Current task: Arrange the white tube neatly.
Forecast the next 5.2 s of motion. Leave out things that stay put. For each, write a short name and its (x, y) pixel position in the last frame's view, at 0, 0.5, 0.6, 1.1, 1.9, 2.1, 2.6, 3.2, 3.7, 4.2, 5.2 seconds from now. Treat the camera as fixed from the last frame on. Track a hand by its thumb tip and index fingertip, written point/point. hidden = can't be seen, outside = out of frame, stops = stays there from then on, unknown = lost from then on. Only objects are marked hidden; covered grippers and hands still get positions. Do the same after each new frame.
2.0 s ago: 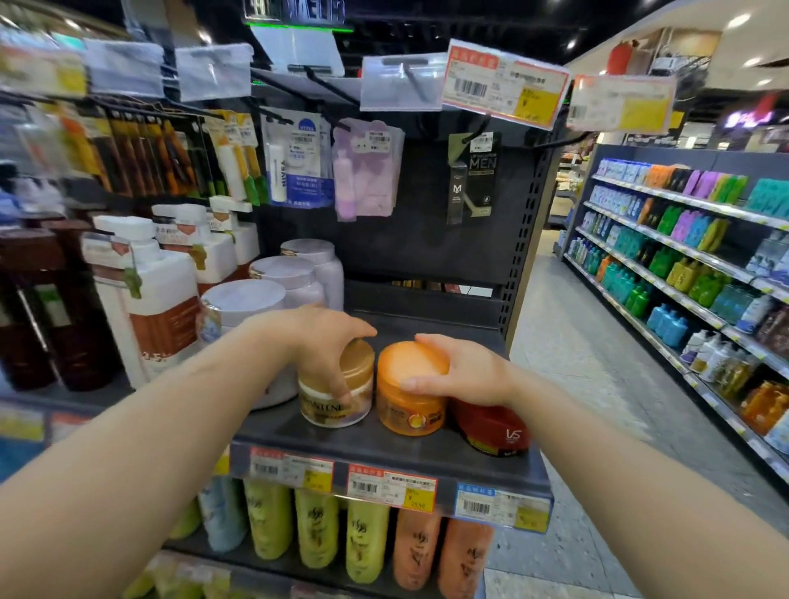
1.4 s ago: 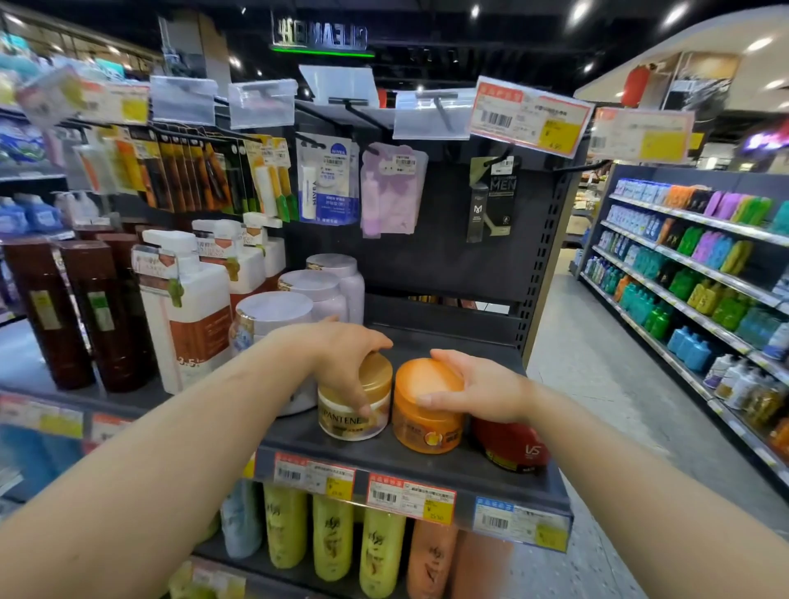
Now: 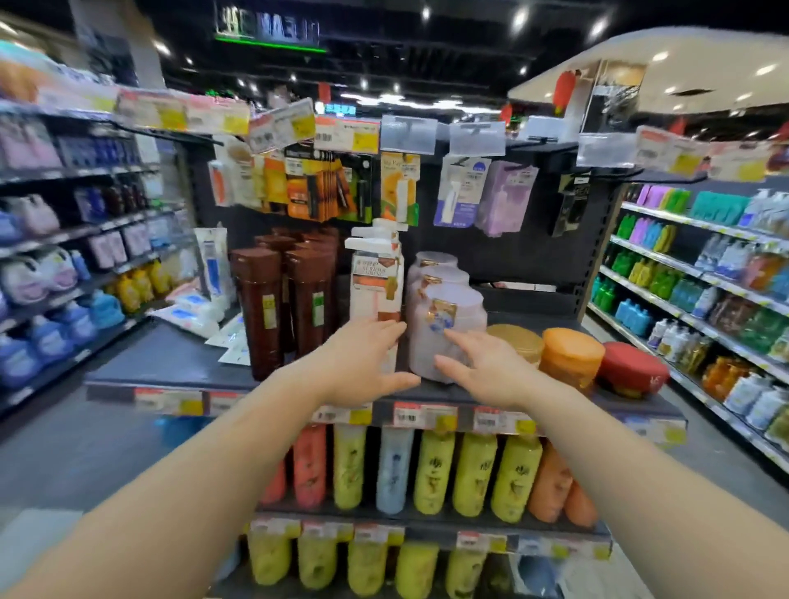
white tube with black and blue print: (194, 301) (194, 301) (194, 301) (194, 301) (192, 302) (191, 300) (167, 267) (201, 281) (204, 275) (183, 262) (183, 262)
white tube with black and blue print: (185, 320) (185, 320) (185, 320) (185, 320) (185, 320) (185, 320) (185, 320) (185, 320) (175, 321) (159, 285) (188, 292)
left hand: (423, 373)/(408, 315) (199, 391)/(206, 328) (145, 376)/(161, 319) (112, 335)/(138, 294) (186, 289)/(203, 282) (184, 292)/(205, 282) (169, 248)/(181, 229) (160, 284)/(181, 270) (154, 315)/(187, 302) (138, 269)/(170, 232) (168, 328)/(174, 319)
right hand: (434, 357)/(443, 327) (229, 362)/(257, 326) (172, 360)/(206, 325) (141, 324)/(175, 302) (197, 294)/(223, 298) (194, 304)/(214, 307) (176, 307)/(191, 306) (194, 305)/(220, 299) (204, 298)/(232, 297) (156, 309)/(173, 301) (196, 337)/(234, 339)

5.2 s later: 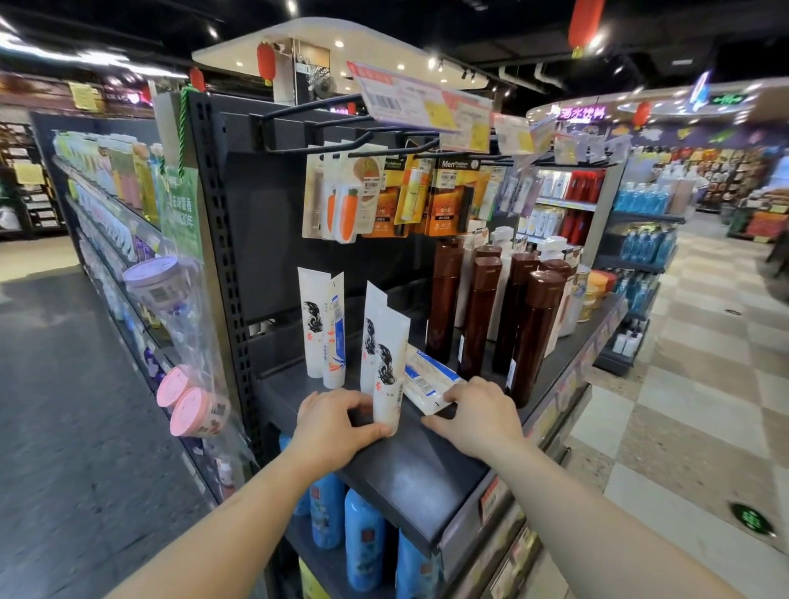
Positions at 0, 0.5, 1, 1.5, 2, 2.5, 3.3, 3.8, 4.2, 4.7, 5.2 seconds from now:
white tube with black and blue print: (435, 373) (436, 368) (476, 391) (487, 401) (446, 398) (444, 396) (442, 396) (439, 392) (449, 395) stops
white tube with black and blue print: (422, 392) (422, 392) (422, 392) (422, 392) (422, 392) (496, 401) (562, 396) (515, 378) (491, 382) stops
left hand: (393, 427)/(389, 411) (394, 427)/(373, 397) (414, 413)/(395, 386) (444, 462)/(436, 413) (435, 453)/(435, 418) (429, 453)/(430, 421) (431, 452)/(429, 419) (431, 449)/(432, 419) (454, 451)/(443, 422) (464, 449)/(438, 422) (392, 403)/(384, 400)
right hand: (422, 415)/(444, 392) (444, 400)/(452, 411) (506, 343)/(501, 349) (481, 326)/(479, 322) (475, 354)/(476, 340) (462, 413)/(486, 388) (502, 327)/(529, 298) (471, 407)/(482, 381) (470, 444)/(467, 397) (473, 434)/(470, 394) (488, 401)/(512, 397)

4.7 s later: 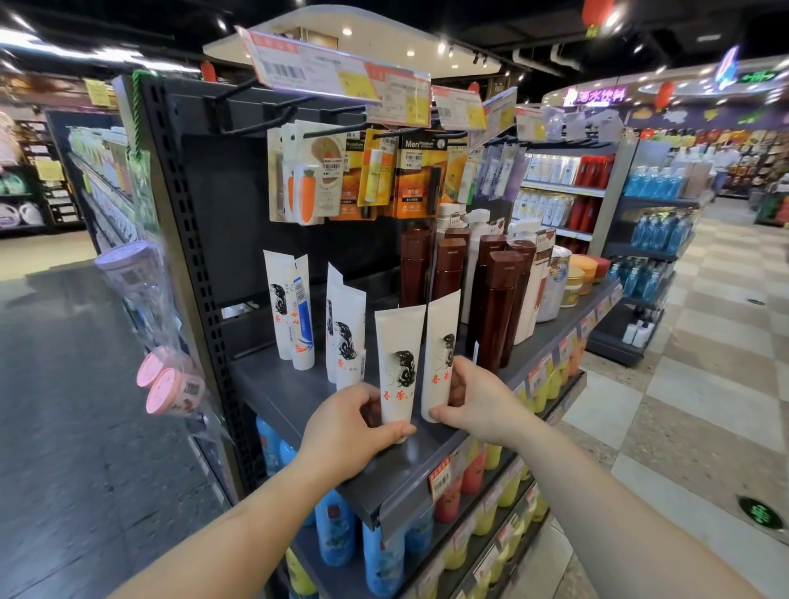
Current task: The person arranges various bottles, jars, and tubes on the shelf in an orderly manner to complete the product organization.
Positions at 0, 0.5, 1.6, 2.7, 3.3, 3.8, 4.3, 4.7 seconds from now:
white tube with black and blue print: (333, 317) (333, 317) (344, 324) (318, 339) stops
white tube with black and blue print: (350, 337) (350, 346) (361, 345) (345, 358) stops
left hand: (414, 427)/(393, 402) (345, 381)/(338, 378) (334, 370)/(333, 333) (271, 332)/(268, 301) (274, 346)/(285, 316) (265, 352)/(273, 311) (265, 351)/(275, 326) (269, 351)/(275, 329)
right hand: (430, 414)/(430, 375) (427, 378)/(449, 373) (331, 380)/(352, 384) (260, 344)/(291, 319) (283, 348)/(302, 338) (273, 351)/(297, 346) (267, 358)/(297, 347) (272, 355)/(305, 338)

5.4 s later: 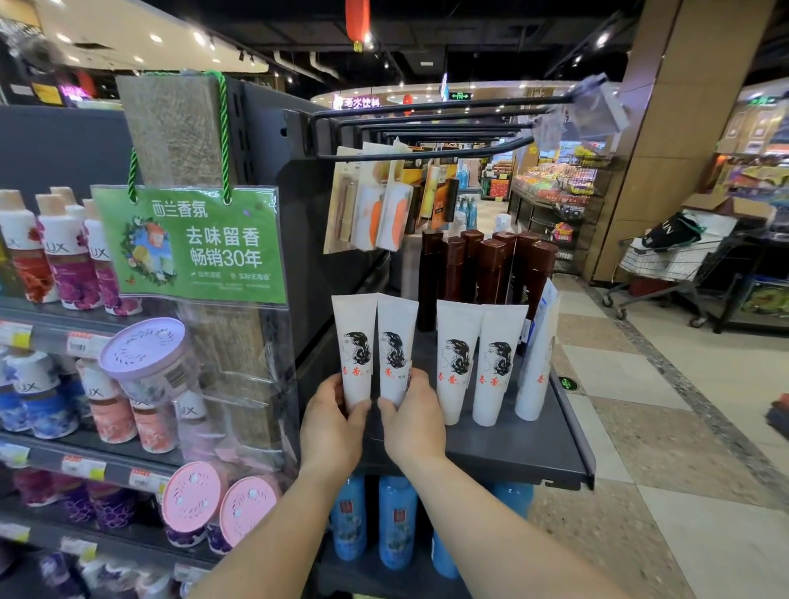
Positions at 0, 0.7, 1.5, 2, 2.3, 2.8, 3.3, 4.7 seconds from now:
white tube with black and blue print: (497, 363) (497, 363) (497, 363) (497, 363) (488, 360) (499, 362) (498, 363) (536, 354)
white tube with black and blue print: hidden hidden hidden (553, 332) (553, 332) (553, 332) (553, 332) (520, 329)
left hand: (363, 401)/(348, 374) (355, 402)/(349, 377) (478, 419)/(448, 383) (519, 417)/(497, 401) (510, 408)/(493, 413) (511, 410)/(505, 420) (512, 412)/(503, 418) (580, 390)/(543, 377)
right hand: (386, 395)/(399, 372) (393, 396)/(403, 364) (517, 415)/(536, 398) (521, 410)/(541, 384) (520, 404)/(536, 387) (516, 401)/(529, 387) (530, 406)/(528, 392) (522, 375)/(512, 358)

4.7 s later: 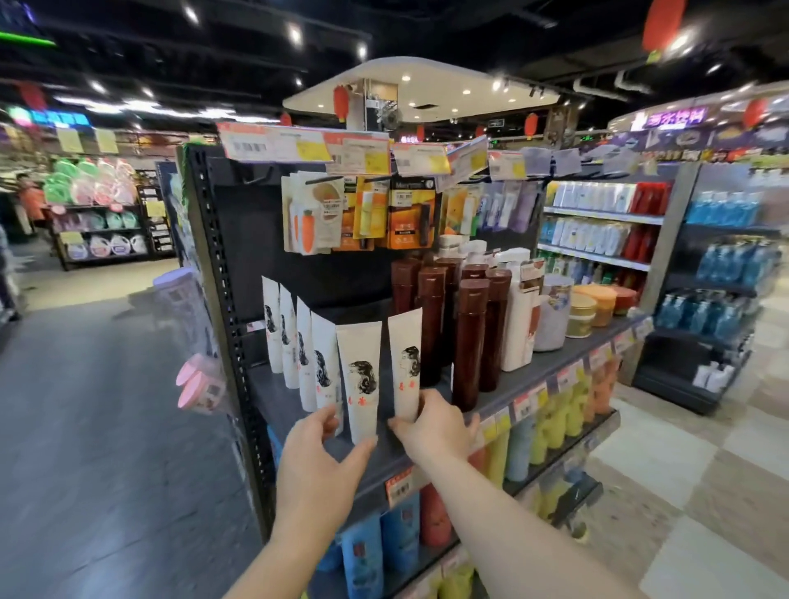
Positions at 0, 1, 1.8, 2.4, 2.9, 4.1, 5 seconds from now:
left hand: (373, 435)/(338, 398) (475, 377)/(432, 356) (465, 378)/(438, 355) (476, 380)/(413, 355) (515, 380)/(471, 361) (546, 342)/(508, 337) (576, 331)/(545, 309)
right hand: (393, 411)/(412, 396) (490, 372)/(500, 344) (474, 373)/(487, 351) (483, 378)/(486, 350) (509, 372)/(501, 336) (537, 351)/(522, 329) (565, 332)/(560, 315)

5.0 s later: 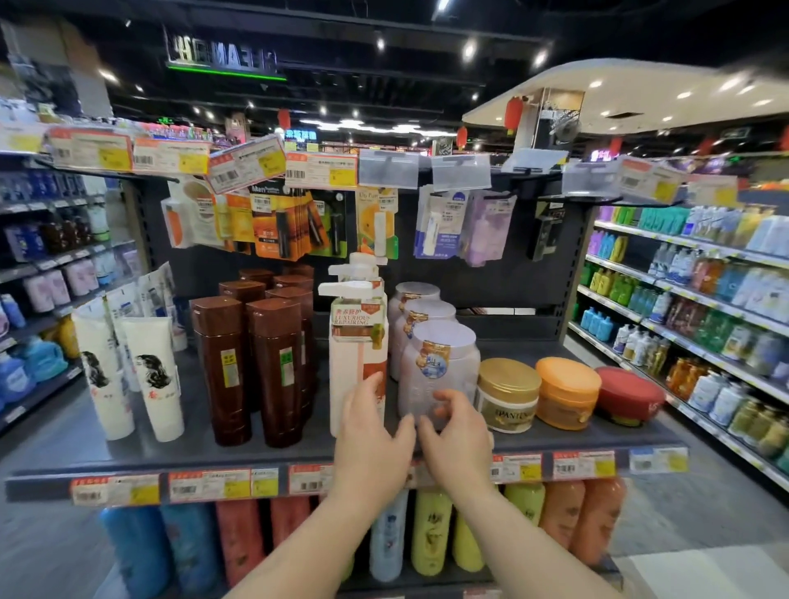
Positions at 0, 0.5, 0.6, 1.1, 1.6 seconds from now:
left hand: (408, 414)/(378, 369) (452, 379)/(396, 345) (450, 381)/(398, 346) (454, 394)/(396, 353) (458, 407)/(399, 359)
right hand: (422, 412)/(435, 387) (448, 387)/(483, 329) (446, 386)/(480, 330) (474, 412)/(500, 354) (519, 404)/(549, 356)

